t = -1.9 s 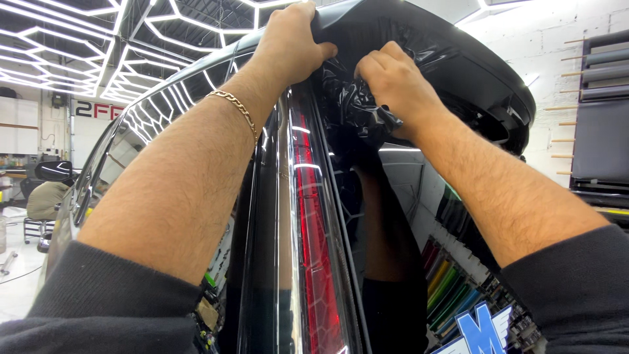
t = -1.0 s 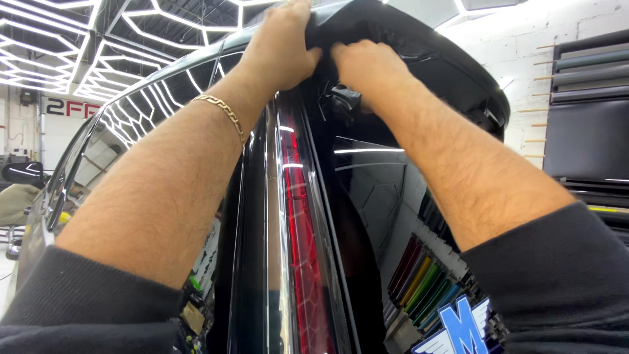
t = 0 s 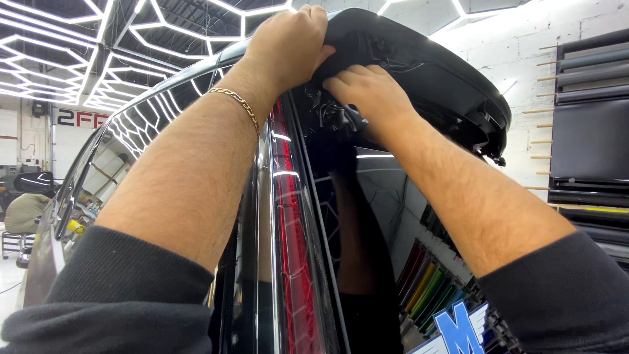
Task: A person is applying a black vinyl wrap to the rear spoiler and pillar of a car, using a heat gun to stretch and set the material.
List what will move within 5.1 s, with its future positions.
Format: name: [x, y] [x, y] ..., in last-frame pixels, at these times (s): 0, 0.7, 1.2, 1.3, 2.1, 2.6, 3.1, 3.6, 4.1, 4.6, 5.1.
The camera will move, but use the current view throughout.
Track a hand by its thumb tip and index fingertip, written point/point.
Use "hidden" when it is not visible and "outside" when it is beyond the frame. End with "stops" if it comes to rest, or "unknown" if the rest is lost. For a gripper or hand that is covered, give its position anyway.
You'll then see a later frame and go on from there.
black vinyl wrap film: [346, 84] [340, 83] [341, 85] [339, 85] [340, 86] [343, 87] [348, 82] [363, 80] [369, 74] [359, 80] [368, 78]
left hand: [331, 49]/[310, 32] [318, 57]/[314, 33] [327, 49]/[309, 36] [329, 51]/[311, 33] [319, 48]/[306, 19] [339, 44]/[314, 33] [350, 38]/[334, 6] [354, 28]/[344, 2] [359, 26]/[340, 5] [356, 27]/[339, 7] [382, 12]/[341, 4]
right hand: [341, 103]/[328, 91] [353, 101]/[342, 78] [347, 109]/[337, 65] [349, 92]/[334, 71] [346, 111]/[334, 80] [356, 114]/[328, 68] [367, 112]/[332, 85] [382, 82]/[364, 71] [420, 71]/[432, 87] [373, 62]/[365, 60] [373, 70]/[362, 66]

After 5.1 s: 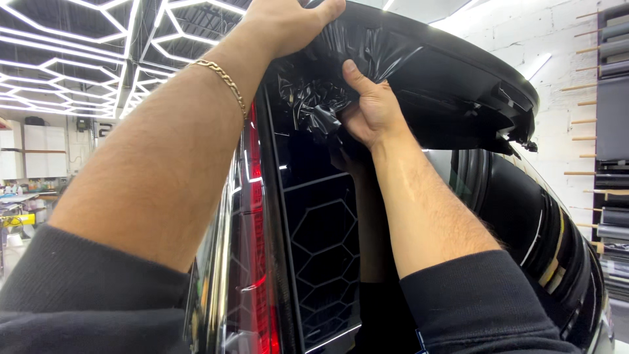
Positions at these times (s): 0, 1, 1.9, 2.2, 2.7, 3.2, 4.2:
black vinyl wrap film: [344, 71] [340, 77] [345, 73] [350, 72] [346, 71] [365, 70] [355, 77]
left hand: [345, 0]/outside [343, 42]/[312, 14] [338, 17]/[307, 21] [337, 16]/[312, 20] [331, 15]/[317, 0] [366, 58]/[362, 3] [364, 156]/[399, 73]
right hand: [344, 62]/[340, 59] [336, 63]/[363, 75] [347, 63]/[363, 67] [403, 51]/[387, 46] [392, 75]/[403, 88] [372, 80]/[364, 79] [381, 87]/[371, 79]

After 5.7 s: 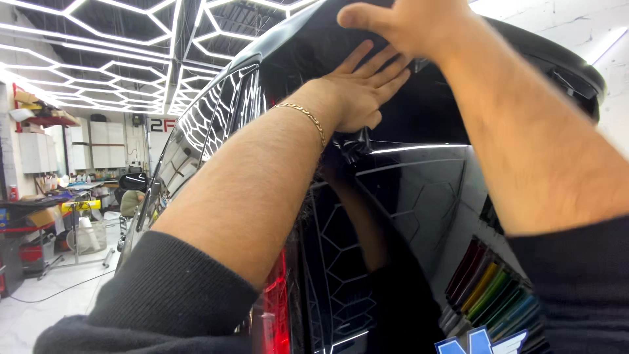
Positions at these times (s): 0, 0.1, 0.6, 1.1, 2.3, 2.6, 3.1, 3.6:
left hand: [374, 115]/[408, 73] [371, 116]/[410, 75] [373, 118]/[411, 79] [372, 117]/[412, 77] [377, 118]/[427, 77] stops
right hand: [338, 19]/[377, 13] [324, 21]/[367, 11] [329, 31]/[362, 20] [329, 36]/[359, 22] [319, 45]/[353, 30] [317, 50]/[356, 31] [318, 48]/[352, 24] [319, 49]/[350, 33]

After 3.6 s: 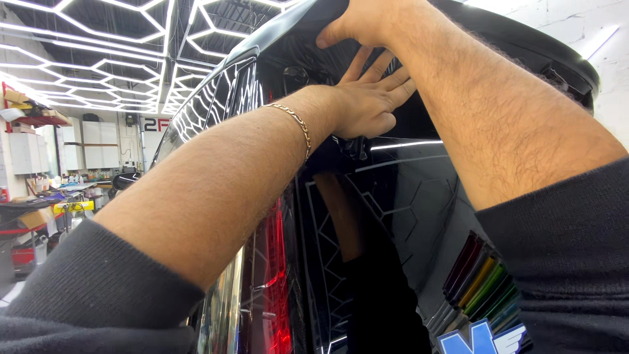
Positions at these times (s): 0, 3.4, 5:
left hand: [382, 112]/[425, 74] [340, 19]/[314, 6] [348, 10]/outside
right hand: [315, 43]/[346, 27] [365, 99]/[344, 68] unknown

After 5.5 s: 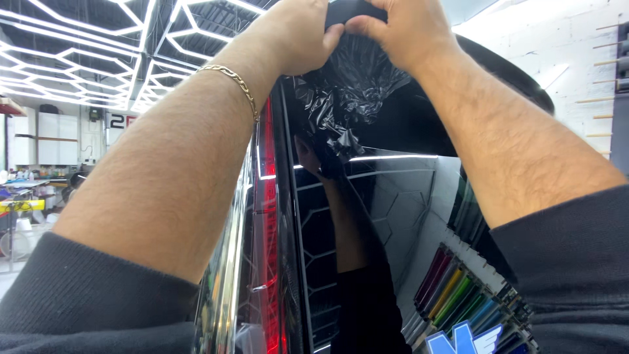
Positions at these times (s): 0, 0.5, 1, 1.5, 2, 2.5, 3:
left hand: [344, 31]/[332, 3] [337, 34]/[326, 8] [353, 22]/[327, 10] [347, 27]/[329, 3] [348, 20]/[324, 14] [363, 18]/[322, 33] [363, 26]/[326, 32]
right hand: [348, 23]/outside [354, 21]/outside [387, 5]/[375, 1] [369, 72]/[352, 57] [350, 85]/[347, 67] [369, 87]/[347, 64] [380, 98]/[348, 65]

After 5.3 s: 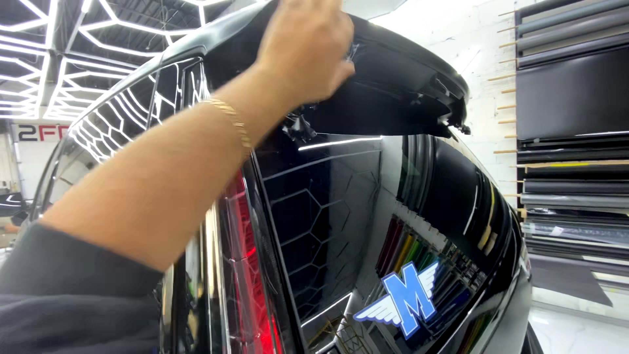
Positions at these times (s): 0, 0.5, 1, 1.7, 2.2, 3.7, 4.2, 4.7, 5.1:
black vinyl wrap film: [319, 84] [287, 67] [291, 62] [294, 61] [295, 58] [297, 52] [297, 56] [292, 55] [287, 54]
blue heat gun: hidden hidden [534, 119] [522, 78] [531, 74] hidden hidden hidden hidden
left hand: [351, 53]/[331, 26] [332, 84]/[331, 66] [331, 85]/[335, 74] [333, 90]/[336, 83] [336, 87]/[343, 79] [334, 88]/[336, 78] stops

